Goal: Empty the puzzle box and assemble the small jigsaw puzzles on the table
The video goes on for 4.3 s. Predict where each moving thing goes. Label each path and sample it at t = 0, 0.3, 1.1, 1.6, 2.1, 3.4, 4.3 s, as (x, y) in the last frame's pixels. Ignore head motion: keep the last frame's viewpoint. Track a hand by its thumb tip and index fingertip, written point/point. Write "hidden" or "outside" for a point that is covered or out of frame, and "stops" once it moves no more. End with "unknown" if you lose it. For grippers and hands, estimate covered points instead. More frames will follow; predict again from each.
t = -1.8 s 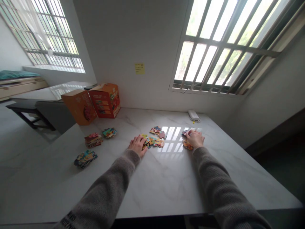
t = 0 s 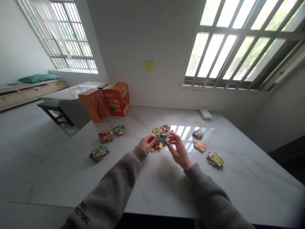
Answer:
light blue puzzle piece with orange tabs: (162, 139) (164, 142) (161, 142) (161, 144) (163, 144) (200, 145) (200, 145)
left hand: (160, 140)/(158, 142) (159, 139)/(158, 134) (158, 139)/(157, 135) (159, 140)/(159, 136) (160, 141)/(159, 140) stops
right hand: (167, 144)/(167, 136) (168, 142)/(168, 147) (164, 146)/(162, 153) (166, 145)/(165, 138) (170, 148)/(166, 143) (168, 143)/(164, 141) (163, 140)/(163, 133)

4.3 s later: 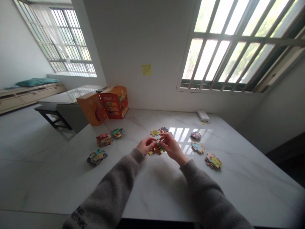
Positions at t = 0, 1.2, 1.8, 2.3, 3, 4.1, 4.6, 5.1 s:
green and orange puzzle piece: (160, 145) (208, 154) (214, 158) stops
golden yellow puzzle piece: hidden (158, 146) (158, 146) (157, 148) (163, 146) (176, 140) (176, 145) (163, 146)
left hand: (157, 142)/(155, 141) (156, 142)/(155, 142) (152, 144)/(153, 141) (154, 152)/(155, 147) (160, 155)/(161, 139) (158, 149)/(158, 138) (159, 144)/(160, 139) (161, 146)/(161, 139)
right hand: (161, 142)/(160, 135) (209, 160)/(212, 154) (197, 159)/(195, 156) (159, 151)/(158, 143) (165, 145)/(165, 147) (179, 147)/(181, 139) (183, 151)/(183, 142) (170, 145)/(171, 152)

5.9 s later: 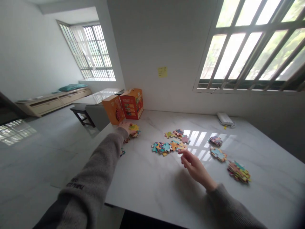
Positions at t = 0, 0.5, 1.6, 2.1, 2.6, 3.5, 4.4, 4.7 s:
light teal puzzle piece: hidden hidden (167, 151) (180, 152) (179, 150) (183, 151) (192, 144) (210, 138)
left hand: (136, 132)/(132, 126) (139, 131)/(138, 129) (167, 154)/(167, 152) (177, 157)/(179, 151) (176, 155)/(177, 146) (179, 154)/(175, 151) (174, 149)/(173, 143) (174, 151)/(174, 147)
right hand: (182, 157)/(179, 155) (187, 154)/(183, 152) (182, 159)/(179, 156) (183, 152)/(184, 155) (194, 148)/(190, 146) (184, 154)/(184, 147) (195, 151)/(195, 144) (211, 142)/(213, 138)

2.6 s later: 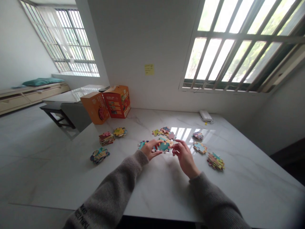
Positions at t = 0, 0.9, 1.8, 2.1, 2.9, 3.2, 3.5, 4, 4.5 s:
light teal puzzle piece: (164, 146) (167, 147) (176, 140) (193, 133) (196, 134) stops
teal patterned puzzle piece: hidden hidden hidden hidden (155, 148) (154, 148) (158, 147) (160, 144) (160, 143)
left hand: (163, 152)/(163, 142) (165, 150)/(161, 148) (161, 146)/(159, 140) (160, 147)/(160, 144) (154, 143)/(155, 141) (154, 151)/(155, 147) (155, 151)/(156, 150) (156, 143)/(156, 136) (159, 144)/(158, 139)
right hand: (179, 143)/(176, 142) (170, 150)/(170, 143) (180, 147)/(180, 140) (194, 137)/(196, 134) (193, 135)/(192, 133) (159, 151)/(157, 148) (158, 151)/(157, 147) (163, 145)/(161, 144) (164, 150)/(161, 143)

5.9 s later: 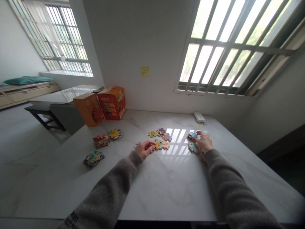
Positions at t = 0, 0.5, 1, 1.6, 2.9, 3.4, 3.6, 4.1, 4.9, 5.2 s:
dark blue puzzle piece: hidden (153, 148) (157, 140) (156, 144) (191, 136) stops
purple and teal puzzle piece: hidden hidden hidden hidden (144, 150) (148, 150) (153, 146) (156, 145) (153, 145) (135, 150)
left hand: (154, 147)/(156, 146) (149, 151)/(149, 145) (154, 148)/(154, 141) (153, 143)/(154, 140) (140, 146)/(140, 145) (147, 153)/(148, 148) (152, 150)/(152, 149) (153, 150)/(155, 142) (152, 150)/(151, 146) (134, 156)/(130, 151)
right hand: (196, 138)/(197, 133) (157, 150)/(156, 145) (161, 141)/(159, 143) (155, 147)/(155, 150) (192, 137)/(193, 135) (158, 145)/(157, 142) (156, 146)/(155, 141) (159, 145)/(157, 141) (158, 150)/(155, 140) (156, 153)/(151, 145)

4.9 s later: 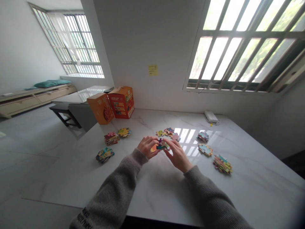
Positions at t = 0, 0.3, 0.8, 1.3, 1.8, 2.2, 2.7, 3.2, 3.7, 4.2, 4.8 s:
purple and teal puzzle piece: (161, 144) (143, 148) (102, 155) stops
turquoise puzzle piece: hidden hidden (145, 146) (145, 146) (146, 146) (153, 147) (162, 148) (160, 149) (157, 147) (160, 149) (162, 147)
lime yellow corner puzzle piece: hidden hidden hidden hidden hidden (155, 155) (156, 163) stops
left hand: (159, 149)/(159, 145) (142, 154)/(139, 149) (102, 156)/(98, 155) (123, 160)/(124, 157) (144, 150)/(146, 146) (149, 152)/(151, 147) (160, 155)/(159, 146) (154, 151)/(158, 146) (154, 145)/(152, 142) (156, 148)/(155, 145) (155, 147)/(154, 146)
right hand: (166, 150)/(163, 139) (164, 153)/(159, 144) (165, 154)/(159, 149) (164, 153)/(159, 148) (164, 155)/(158, 150) (165, 149)/(163, 145) (166, 147)/(168, 148) (165, 148)/(167, 149) (166, 151)/(166, 139) (164, 155)/(163, 142) (164, 152)/(166, 144)

